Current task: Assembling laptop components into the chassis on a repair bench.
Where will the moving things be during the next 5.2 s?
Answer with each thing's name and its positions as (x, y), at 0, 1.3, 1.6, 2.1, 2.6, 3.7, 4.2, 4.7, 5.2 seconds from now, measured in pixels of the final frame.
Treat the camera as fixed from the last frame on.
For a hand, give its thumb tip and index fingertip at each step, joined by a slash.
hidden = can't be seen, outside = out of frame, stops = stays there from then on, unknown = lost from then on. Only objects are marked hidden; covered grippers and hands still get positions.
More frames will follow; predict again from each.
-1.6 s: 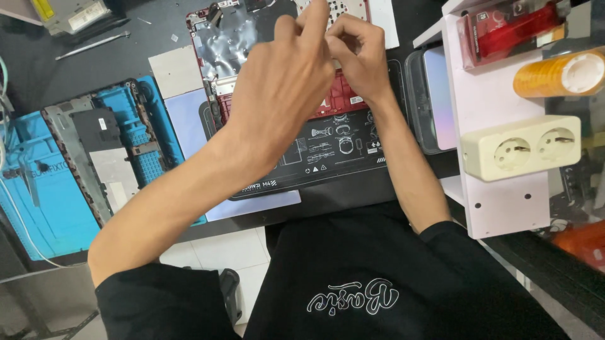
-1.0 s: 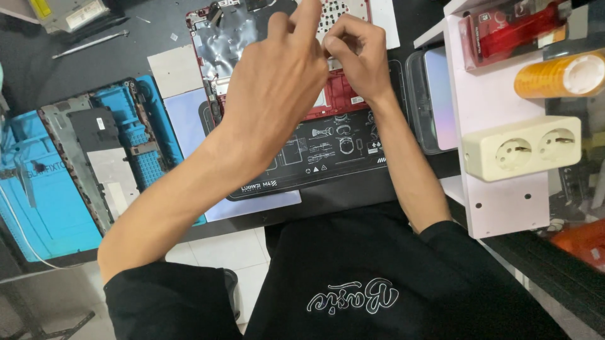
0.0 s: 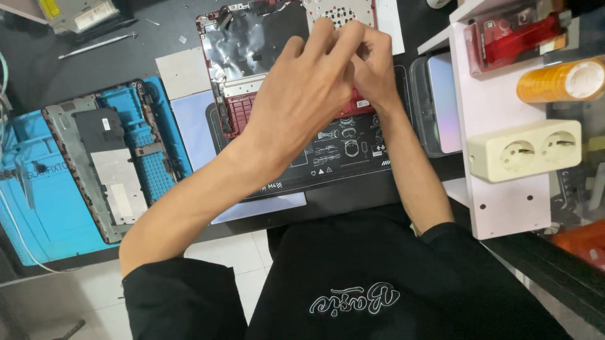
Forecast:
black-handled screwdriver: hidden (216, 28) (218, 33) (221, 42) (218, 41) (214, 30) (199, 13) (207, 17) (198, 26)
small metal hinge bracket: hidden (294, 22) (297, 25) (305, 35) (301, 36) (297, 24) (304, 6) outside hidden
left hand: (319, 68)/(314, 64) (185, 17)/(185, 32) (187, 23)/(182, 32) (191, 33)/(188, 39) (186, 38)/(188, 44) (186, 30)/(183, 28) (164, 32)/(162, 20) (173, 25)/(170, 25) (174, 34)/(167, 28)
right hand: (337, 47)/(331, 44) (309, 23)/(304, 6) (314, 26)/(311, 13) (319, 36)/(316, 23) (315, 36)/(313, 27) (305, 20)/(308, 16) outside outside/(321, 6) outside

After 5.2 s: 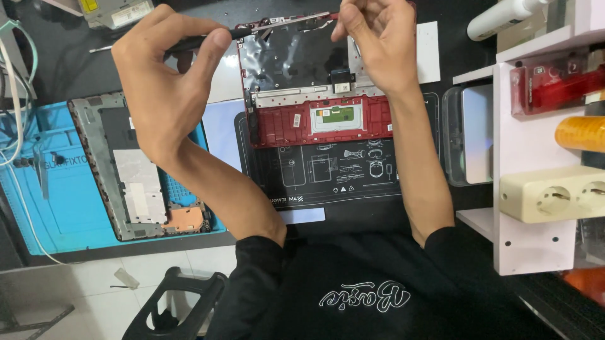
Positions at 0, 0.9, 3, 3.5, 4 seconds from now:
black-handled screwdriver: (244, 31) (196, 15) hidden hidden hidden
left hand: (218, 36)/(213, 30) outside (183, 27)/(187, 33) (183, 15)/(190, 22) unknown
right hand: (345, 10)/(344, 10) (311, 45)/(313, 20) (314, 36)/(311, 21) stops

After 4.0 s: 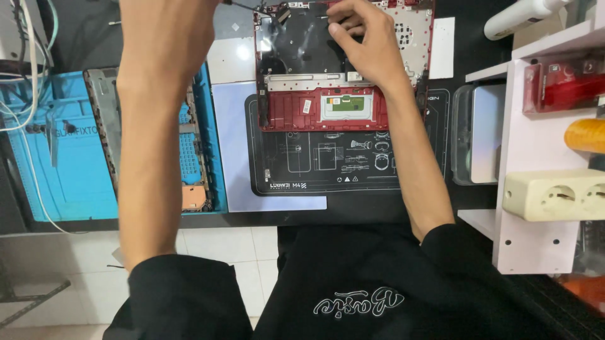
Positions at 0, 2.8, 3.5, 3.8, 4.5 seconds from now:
green laptop motherboard: hidden hidden (309, 12) (324, 4) (341, 9)
right hand: (334, 27)/(332, 14) outside (356, 11)/(358, 1) outside outside

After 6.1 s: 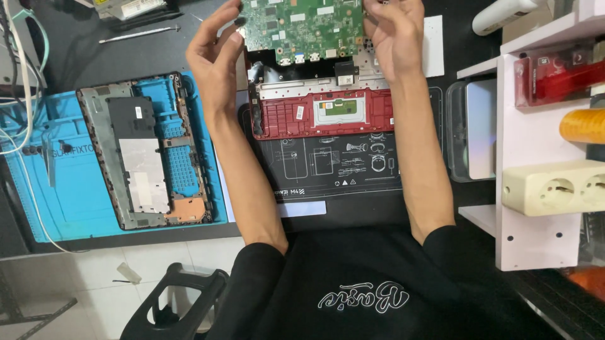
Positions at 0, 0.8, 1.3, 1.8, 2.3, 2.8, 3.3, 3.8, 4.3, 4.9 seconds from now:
green laptop motherboard: (302, 28) (289, 42) (293, 24) (296, 36) (300, 39) (301, 40) (301, 43) stops
left hand: (240, 38)/(234, 14) (229, 33)/(210, 1) (231, 42)/(226, 27) (242, 41)/(226, 8) (246, 43)/(237, 16) (246, 43)/(241, 19) (245, 41)/(241, 22) (244, 38)/(242, 26) stops
right hand: (376, 7)/outside (352, 33)/(343, 5) (358, 28)/(357, 18) (372, 31)/(366, 15) (354, 26)/outside (352, 25)/outside (350, 23)/outside (353, 16)/(361, 10) (349, 18)/(356, 9) (353, 16)/(357, 16)

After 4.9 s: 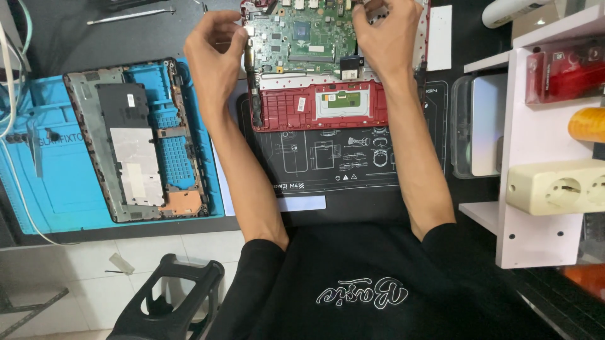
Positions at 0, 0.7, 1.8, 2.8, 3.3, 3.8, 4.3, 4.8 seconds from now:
left hand: (241, 30)/(237, 16) (245, 30)/(243, 17) (240, 30)/(235, 16) (242, 32)/(237, 20) (242, 33)/(239, 21) (243, 34)/(235, 17) (245, 33)/(239, 15) (252, 24)/(255, 9)
right hand: (358, 6)/(362, 6) (360, 8)/(357, 6) (352, 6)/outside (348, 8)/outside (350, 4)/(353, 4) (352, 6)/(359, 11) (351, 5)/(358, 9) (350, 5)/(356, 5)

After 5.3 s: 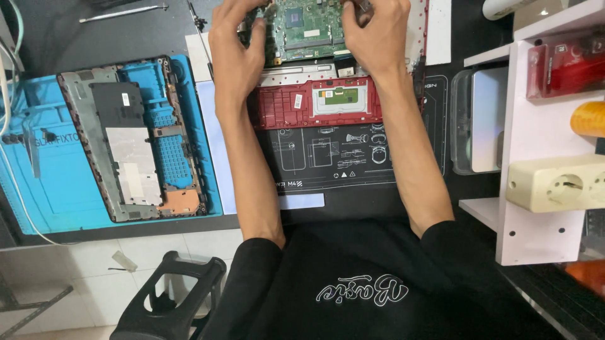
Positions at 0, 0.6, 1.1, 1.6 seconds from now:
left hand: (258, 21)/(261, 2) (273, 30)/outside (269, 32)/outside (252, 24)/(248, 4)
right hand: (349, 0)/outside (362, 32)/(363, 11) (366, 47)/(361, 34) (352, 45)/(358, 29)

